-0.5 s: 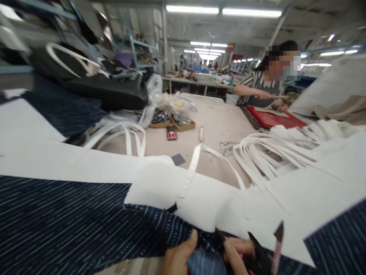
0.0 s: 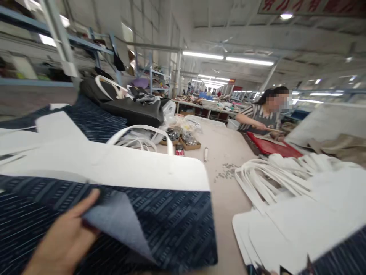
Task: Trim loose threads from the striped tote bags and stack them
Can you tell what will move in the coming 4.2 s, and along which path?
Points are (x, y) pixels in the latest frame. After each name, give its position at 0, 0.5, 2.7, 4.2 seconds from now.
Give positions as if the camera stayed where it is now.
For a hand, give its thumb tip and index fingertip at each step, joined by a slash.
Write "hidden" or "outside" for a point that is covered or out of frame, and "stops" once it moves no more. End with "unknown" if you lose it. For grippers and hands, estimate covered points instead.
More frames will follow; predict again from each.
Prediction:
thread snips, pink blade tool and black cloth bunch: (292, 270) outside outside outside
navy striped tote panel with white top: (178, 223) (147, 197) stops
navy striped tote panel with white top: (320, 241) (320, 241) (224, 266) (209, 265)
right hand: (267, 245)/(264, 238) outside outside outside

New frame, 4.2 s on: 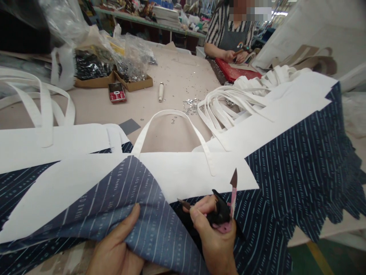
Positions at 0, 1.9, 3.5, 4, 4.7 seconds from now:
thread snips, pink blade tool and black cloth bunch: (222, 215) (249, 212) (212, 206) stops
navy striped tote panel with white top: (160, 205) (23, 168) stops
navy striped tote panel with white top: (283, 145) (283, 145) hidden (146, 202) (144, 202)
left hand: (144, 203)/(139, 191) (161, 194)/(170, 189) unknown
right hand: (194, 206)/(199, 221) (239, 198)/(241, 207) (186, 199)/(189, 210) (186, 197)/(188, 210) (184, 200)/(187, 213)

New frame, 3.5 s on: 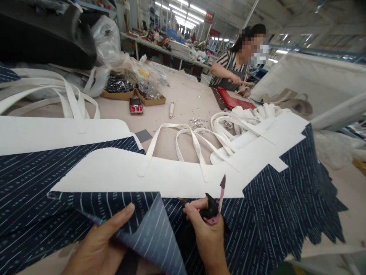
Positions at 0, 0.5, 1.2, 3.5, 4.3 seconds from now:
thread snips, pink blade tool and black cloth bunch: (212, 211) (212, 211) (211, 213) (244, 216) (248, 223)
navy striped tote panel with white top: hidden (164, 200) (161, 203) (67, 164) (67, 164)
navy striped tote panel with white top: (263, 183) (263, 183) (263, 183) (263, 183) (234, 243)
right hand: (190, 203)/(191, 214) (190, 202)/(191, 214) (188, 205)/(189, 217) (231, 205)/(237, 215) (239, 211)/(243, 220)

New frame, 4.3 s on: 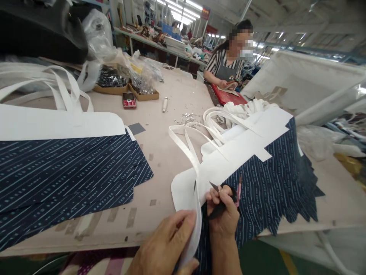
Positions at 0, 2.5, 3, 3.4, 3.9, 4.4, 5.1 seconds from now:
thread snips, pink blade tool and black cloth bunch: (228, 201) (215, 212) (212, 213) (209, 213) (204, 214) (213, 213) (211, 215)
navy striped tote panel with white top: (217, 222) (161, 209) (157, 212) (155, 213) (154, 214) (150, 214) hidden
left hand: (188, 253)/(195, 216) (145, 205)/(140, 203) (131, 209)/(125, 202) unknown
right hand: (220, 191)/(224, 199) (195, 205)/(198, 218) (190, 206)/(193, 216) (187, 207)/(191, 216) (183, 207)/(187, 217) (192, 205)/(197, 219) (181, 190)/(182, 197)

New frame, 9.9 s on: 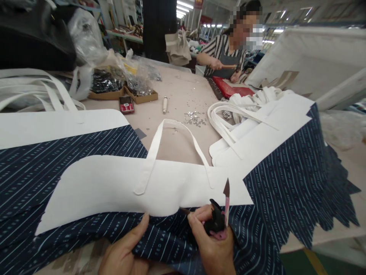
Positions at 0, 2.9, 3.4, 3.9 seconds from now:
thread snips, pink blade tool and black cloth bunch: (217, 221) hidden hidden (293, 236)
navy striped tote panel with white top: (157, 216) (42, 162) stops
navy striped tote panel with white top: (277, 157) (279, 157) (274, 163) hidden
small bunch of striped tote panels: hidden (274, 153) (269, 160) hidden
left hand: (153, 210)/(144, 197) (231, 168)/(230, 170) (233, 169)/(228, 165) unknown

